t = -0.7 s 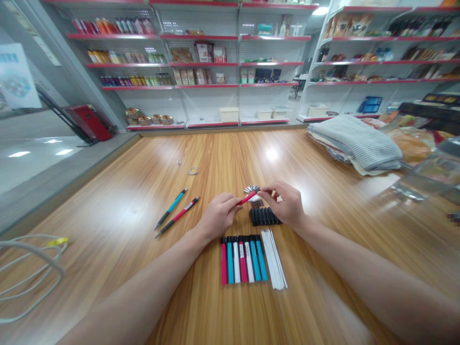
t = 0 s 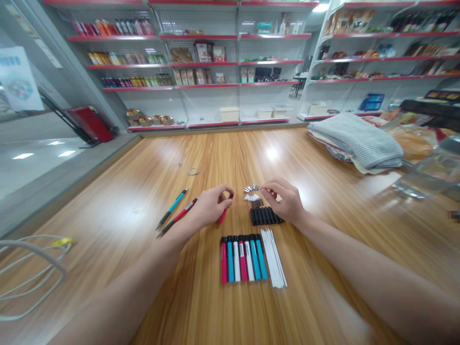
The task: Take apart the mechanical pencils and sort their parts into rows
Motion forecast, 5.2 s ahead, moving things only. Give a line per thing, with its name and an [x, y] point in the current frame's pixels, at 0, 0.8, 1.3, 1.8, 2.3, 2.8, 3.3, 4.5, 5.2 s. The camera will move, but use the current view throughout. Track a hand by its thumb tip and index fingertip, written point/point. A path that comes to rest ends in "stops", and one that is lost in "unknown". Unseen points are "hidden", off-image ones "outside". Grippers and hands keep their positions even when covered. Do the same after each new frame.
red pencil barrel with black cap: [224, 212] [211, 258] [216, 261] stops
red mechanical pencil: [180, 215] [180, 215] [180, 215] [180, 215] [179, 216] [179, 217] [220, 182] [241, 196] [240, 196]
black pencil grip: [166, 228] hidden hidden hidden hidden [167, 227] [205, 181] [257, 194] hidden
left hand: [232, 203]/[234, 197] [215, 237]/[211, 240] [217, 240]/[216, 247] [216, 238]/[216, 245] [215, 228]/[215, 233] [184, 213]/[177, 214] [226, 187]/[222, 186] [230, 196]/[228, 207] [228, 195]/[226, 203]
right hand: [265, 193]/[261, 192] [262, 195]/[261, 196] [262, 194]/[261, 197] [262, 194]/[262, 196] [263, 194]/[262, 196] [264, 192]/[263, 195] [259, 201]/[256, 190] [264, 191]/[266, 200] [260, 196]/[262, 204]

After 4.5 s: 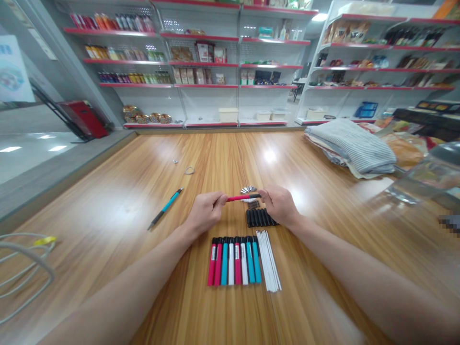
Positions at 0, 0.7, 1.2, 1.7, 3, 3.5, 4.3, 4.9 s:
red mechanical pencil: [237, 197] [236, 197] [239, 197] [240, 203] [236, 203] stops
black pencil grip: [254, 196] hidden hidden hidden [245, 202] stops
left hand: [226, 197]/[224, 208] [225, 196]/[222, 204] [228, 196]/[225, 204] [235, 205]/[229, 212] [238, 209]/[237, 208] stops
right hand: [260, 193]/[263, 202] [257, 198]/[259, 205] [256, 198]/[258, 201] [253, 201]/[257, 207] [255, 201]/[259, 208] [253, 204]/[258, 212] [251, 207]/[250, 206] [252, 206]/[251, 207]

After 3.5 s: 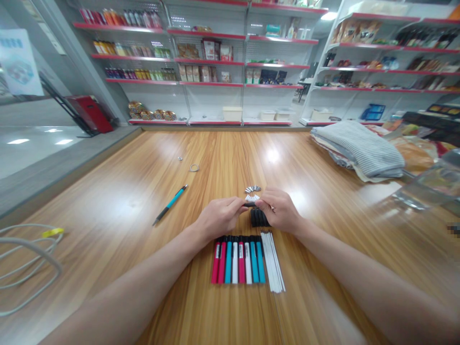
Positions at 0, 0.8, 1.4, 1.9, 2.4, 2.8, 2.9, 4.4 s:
red mechanical pencil: [243, 204] [241, 206] [242, 205] [243, 203] [237, 205] [238, 204] [237, 204] [231, 198]
black pencil grip: [249, 204] [249, 205] [249, 204] [250, 203] [248, 203] [248, 202] [247, 202] [240, 193]
left hand: [245, 210]/[244, 209] [245, 210]/[243, 206] [245, 209]/[242, 208] [245, 208]/[240, 209] [245, 208]/[241, 203] [245, 207]/[241, 204] [244, 207]/[241, 203] [237, 198]/[235, 198]
right hand: [258, 204]/[262, 212] [256, 207]/[255, 205] [257, 205]/[256, 206] [257, 204]/[258, 208] [257, 206]/[258, 206] [258, 204]/[257, 204] [259, 202]/[257, 203] [270, 191]/[267, 190]

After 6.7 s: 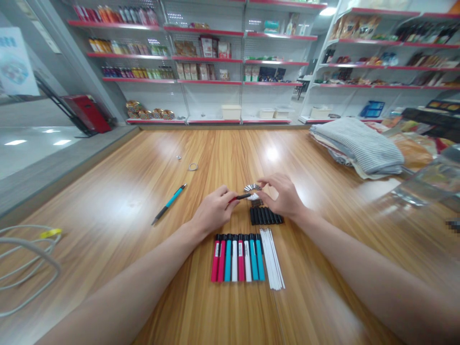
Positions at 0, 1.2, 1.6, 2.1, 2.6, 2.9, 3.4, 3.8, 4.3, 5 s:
black pencil grip: [243, 196] [246, 200] [253, 196] [266, 186] [262, 191] [265, 195] [287, 210] [286, 213] [283, 215] [283, 215]
left hand: [237, 201]/[238, 202] [243, 207]/[246, 201] [239, 203]/[239, 205] [240, 202]/[231, 210] [240, 202]/[229, 210] [239, 203]/[229, 210] [239, 203]/[228, 210] [239, 203]/[228, 210] [238, 202]/[229, 210] [242, 206]/[232, 212]
right hand: [259, 195]/[258, 185] [255, 202]/[249, 197] [259, 200]/[250, 196] [267, 188]/[262, 186] [265, 191]/[264, 189] [267, 197]/[264, 192] [283, 207]/[295, 209] [282, 212]/[294, 216] [284, 214]/[291, 219] [255, 205]/[251, 200]

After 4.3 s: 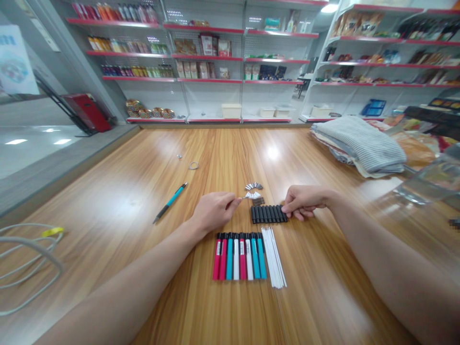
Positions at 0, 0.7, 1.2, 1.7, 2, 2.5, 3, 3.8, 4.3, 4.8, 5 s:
small metal spring: hidden [250, 200] [262, 194] [268, 197] [267, 198] [266, 198] stops
thin white refill tube: [243, 197] [245, 201] [249, 200] [245, 198] [244, 197] [244, 197] [243, 196] [243, 196] [249, 199] [255, 193] [259, 190]
right hand: [285, 213]/[292, 218] [256, 204]/[252, 198] [264, 195]/[263, 196] [272, 196]/[270, 197] [273, 196]/[268, 196] [270, 195]/[268, 194] [269, 196]/[265, 195] [267, 198]/[265, 196] [262, 199]/[260, 198] [268, 189]/[269, 193] [273, 178]/[273, 183]

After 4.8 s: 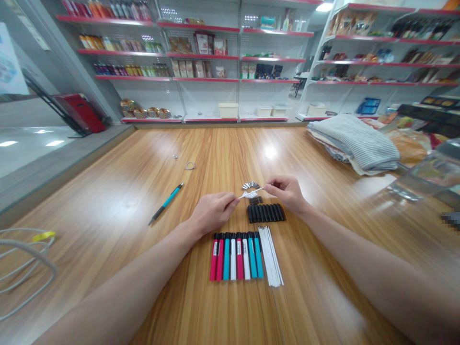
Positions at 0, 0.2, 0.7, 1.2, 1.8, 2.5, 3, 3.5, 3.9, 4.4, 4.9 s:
red mechanical pencil: [231, 203] [232, 206] [231, 206] [230, 206] [229, 206] [225, 191] [236, 191] [245, 193] [248, 192] [248, 192] [263, 182]
thin white refill tube: [252, 193] [255, 189] [288, 254] [288, 254] [281, 258] stops
left hand: [237, 203]/[233, 208] [239, 206]/[235, 210] [237, 205]/[230, 212] [236, 203]/[228, 211] [236, 204]/[227, 211] [229, 190]/[233, 192] [225, 188]/[229, 186] [237, 198]/[239, 196] [237, 200]/[239, 197] [238, 200]/[239, 203] [236, 195]/[236, 197]
right hand: [264, 188]/[265, 192] [269, 178]/[269, 183] [281, 234]/[292, 234] [289, 251]/[304, 252] [279, 254]/[301, 254] [254, 192]/[259, 197] [249, 199]/[246, 187] [256, 193]/[253, 190] [259, 189]/[257, 188] [258, 188]/[255, 186] [275, 171]/[272, 178]

